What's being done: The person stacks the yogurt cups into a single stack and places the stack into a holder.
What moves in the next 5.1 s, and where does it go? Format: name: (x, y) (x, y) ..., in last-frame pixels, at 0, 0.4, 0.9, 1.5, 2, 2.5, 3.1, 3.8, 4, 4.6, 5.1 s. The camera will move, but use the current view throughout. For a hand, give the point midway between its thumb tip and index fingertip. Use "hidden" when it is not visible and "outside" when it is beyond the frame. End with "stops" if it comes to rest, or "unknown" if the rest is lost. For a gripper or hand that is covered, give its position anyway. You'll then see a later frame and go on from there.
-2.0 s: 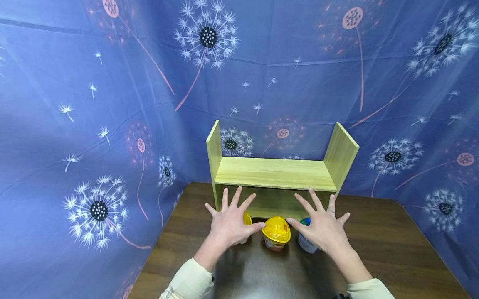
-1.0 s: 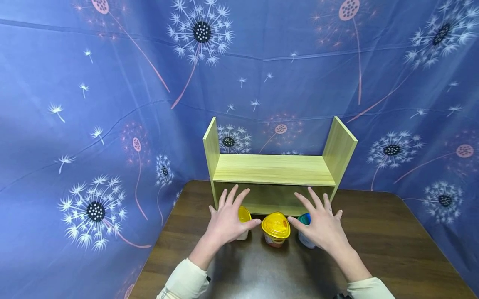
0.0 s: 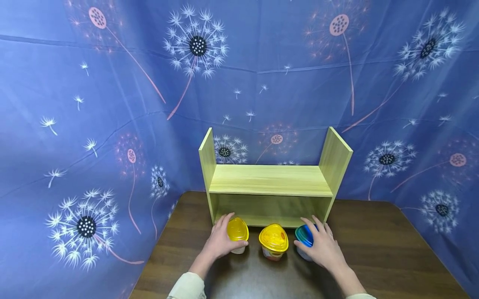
white yogurt cup with blue lid: (305, 241) (306, 240) (306, 240) (306, 239) (304, 239) (305, 231) (292, 220) (263, 212) (259, 212) (239, 215) (233, 215)
right hand: (303, 233) (305, 235) (309, 236) (309, 235) (307, 235) (308, 227) (295, 213) (266, 207) (260, 207) (241, 209) (235, 210)

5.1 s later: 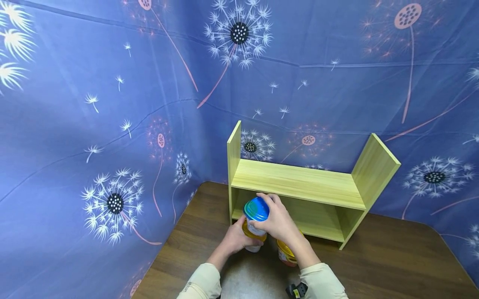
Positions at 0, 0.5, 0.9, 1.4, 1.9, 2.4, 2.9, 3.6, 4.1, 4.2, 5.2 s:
peach yogurt cup with yellow lid: (287, 252) (287, 252) (287, 252) (287, 252) (287, 252) (287, 252) (287, 252) (291, 247) (291, 247) (291, 247) (293, 243)
right hand: (258, 209) (255, 208) (252, 209) (252, 209) (264, 214) (284, 225) (290, 237) (292, 243) (292, 244) (292, 244) (294, 238)

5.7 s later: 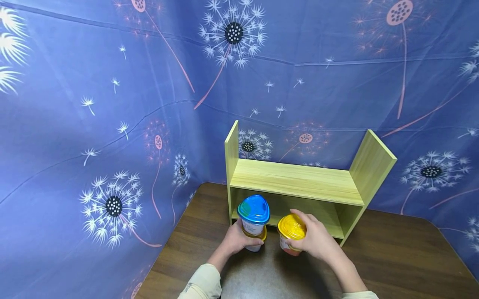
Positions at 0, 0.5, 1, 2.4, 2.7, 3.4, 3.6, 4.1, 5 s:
peach yogurt cup with yellow lid: (292, 233) (290, 225) (287, 215) (267, 189) (262, 188) (254, 191) stops
right hand: (293, 228) (291, 217) (288, 206) (267, 180) (262, 179) (255, 183) (254, 184) (253, 182) (287, 182)

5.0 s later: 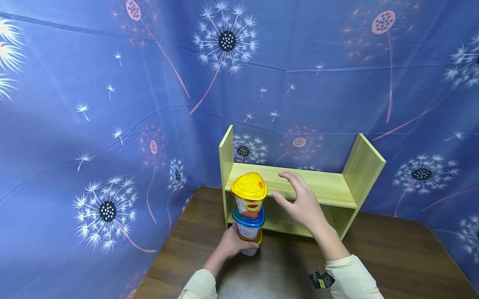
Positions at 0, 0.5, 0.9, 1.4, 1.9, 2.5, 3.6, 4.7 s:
white yogurt cup with blue lid: (249, 224) (249, 224) (249, 224) (249, 224) (249, 224) (249, 224) (249, 223) (257, 218)
peach yogurt cup with yellow lid: (249, 194) (249, 194) (249, 194) (249, 194) (249, 194) (249, 194) (249, 194) (260, 185)
right hand: (280, 184) (317, 194) (338, 205) (364, 209) (370, 203) (358, 195) stops

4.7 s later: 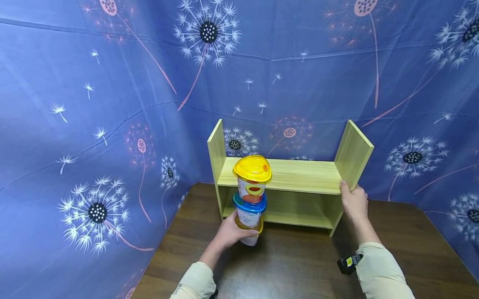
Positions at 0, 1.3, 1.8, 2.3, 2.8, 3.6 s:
white yogurt cup with yellow lid: (250, 232) (274, 211) (277, 194) (277, 182) (279, 179) (279, 173)
white yogurt cup with blue lid: (250, 210) (276, 180) (278, 160) (276, 148) (280, 146) (281, 139)
peach yogurt cup with yellow lid: (252, 178) (282, 136) (280, 114) (277, 103) (281, 104) (284, 97)
left hand: (257, 222) (286, 197) (288, 179) (287, 166) (290, 164) (289, 157)

